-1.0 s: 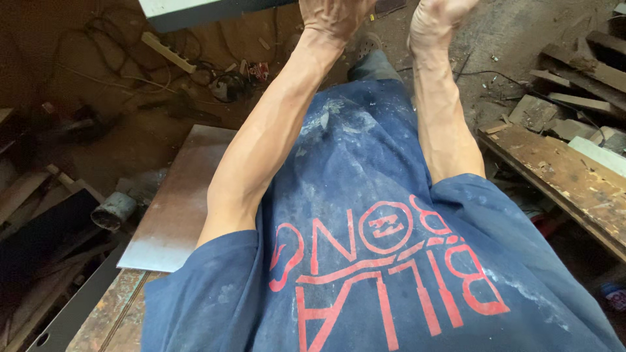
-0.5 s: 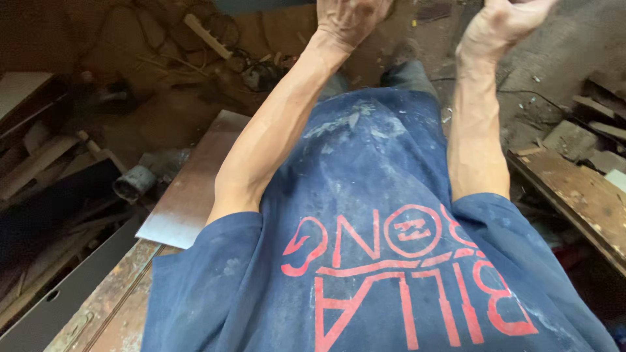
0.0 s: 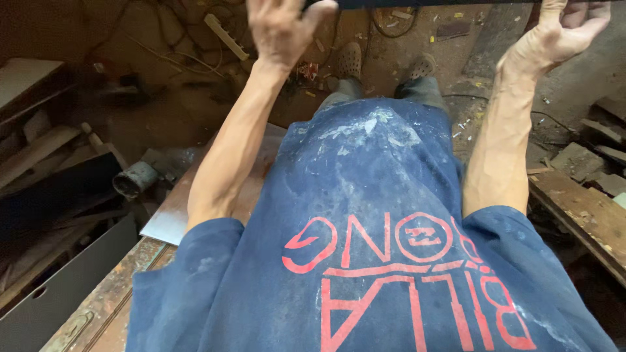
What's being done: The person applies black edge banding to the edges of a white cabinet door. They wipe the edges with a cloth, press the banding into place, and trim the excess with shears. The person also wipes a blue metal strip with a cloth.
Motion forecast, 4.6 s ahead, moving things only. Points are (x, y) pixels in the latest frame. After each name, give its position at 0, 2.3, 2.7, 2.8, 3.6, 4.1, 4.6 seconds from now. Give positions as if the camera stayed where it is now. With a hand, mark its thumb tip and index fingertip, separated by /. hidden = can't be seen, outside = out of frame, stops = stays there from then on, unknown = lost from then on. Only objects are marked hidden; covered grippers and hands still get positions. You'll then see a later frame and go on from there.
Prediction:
black edge banding strip: (440, 3) (458, 77) (442, 82) (458, 93) (492, 2) outside outside
left hand: (330, 7)/outside (313, 2)/(317, 18) (294, 4)/(299, 16) outside/(294, 10) (287, 1)/(295, 7) outside outside

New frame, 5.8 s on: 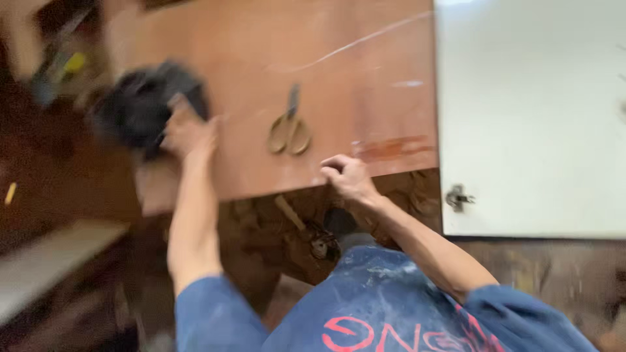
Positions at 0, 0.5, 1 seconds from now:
dark cloth: (152, 106) (344, 102) (461, 253)
left hand: (218, 119)/(174, 104) (304, 121)/(304, 91) (471, 191)/(483, 174)
right hand: (325, 168)/(323, 164) (356, 62)/(353, 42) (426, 238)/(426, 221)

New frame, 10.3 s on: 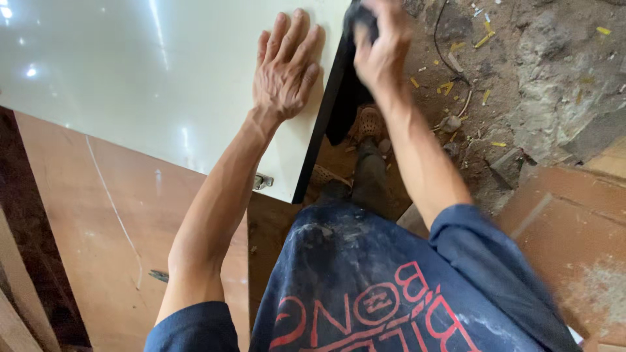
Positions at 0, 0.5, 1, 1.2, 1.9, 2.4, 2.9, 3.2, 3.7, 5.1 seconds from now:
black edge banding strip: (328, 103) (328, 103) (328, 103) (328, 103) (337, 65) (341, 44) (347, 40) (346, 41) (339, 78) (352, 17)
dark cloth: (357, 49) (342, 126) (345, 214) (339, 190) (336, 161) (345, 127) (340, 135) (343, 115) (333, 156) (153, 347)
right hand: (359, 19)/(366, 4) (323, 138)/(331, 117) (330, 210)/(325, 203) (327, 193)/(321, 186) (314, 158)/(315, 145) (315, 126)/(325, 109) (317, 124)/(327, 109) (319, 117)/(333, 104) (318, 149)/(324, 133) (159, 303)/(166, 291)

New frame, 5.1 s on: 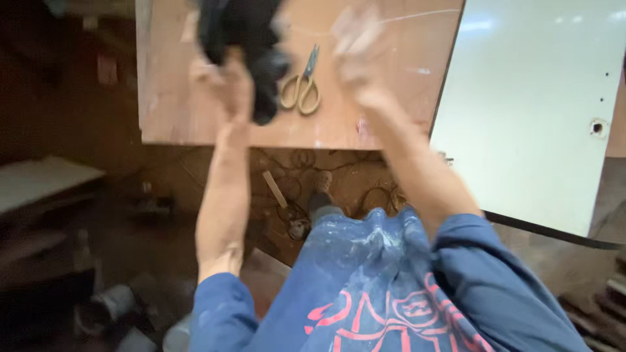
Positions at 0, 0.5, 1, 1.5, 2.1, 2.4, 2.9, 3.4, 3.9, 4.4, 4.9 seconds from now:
black edge banding strip: (553, 233) (553, 233) (553, 233) (563, 231) (574, 236) (574, 237) (568, 233) (568, 233) (573, 234) (585, 231) (594, 236)
dark cloth: (243, 44) (209, 85) stops
brass-handled shears: (303, 83) (309, 93) (510, 249) (539, 267) (541, 251) (543, 252) (547, 247) (548, 249) (544, 247) (541, 246) (539, 245)
left hand: (242, 57)/(219, 39) (277, 77)/(254, 61) (490, 203)/(495, 194) (578, 236)/(578, 226) (580, 234)/(580, 224) (577, 234)/(577, 222) (568, 233)/(574, 227) (569, 234)/(574, 228) (575, 233)/(581, 226) (595, 240)/(580, 228) (603, 239)/(587, 231)
right hand: (327, 69)/(331, 74) (310, 107)/(325, 99) (501, 260)/(500, 242) (535, 273)/(542, 261) (532, 254)/(547, 240) (536, 245)/(551, 234) (544, 240)/(554, 234) (545, 242)/(554, 232) (544, 240)/(555, 231) stops

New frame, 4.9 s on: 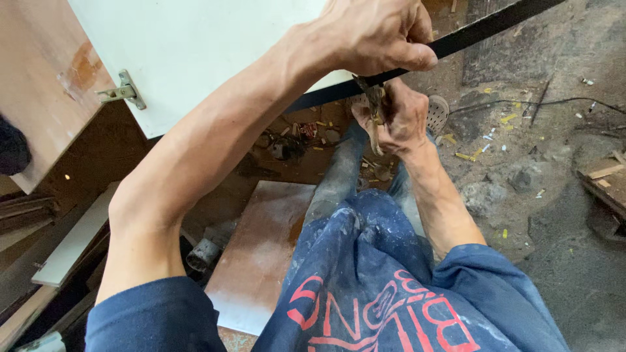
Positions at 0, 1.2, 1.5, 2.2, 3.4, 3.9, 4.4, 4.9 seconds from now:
white cabinet door: (191, 44) (191, 44) (191, 44) (191, 44) (191, 44) (191, 44) outside outside
black edge banding strip: (450, 44) (294, 25) (2, 259) outside hidden hidden hidden hidden
brass-handled shears: (374, 110) (457, 113) (272, 127) (51, 55) (51, 55) (51, 55) hidden hidden
left hand: (427, 61)/(393, 61) outside (143, 228)/(163, 216) (112, 146)/(111, 141) outside outside outside outside
right hand: (355, 108)/(371, 81) (424, 131)/(449, 110) (280, 170)/(271, 153) outside unknown

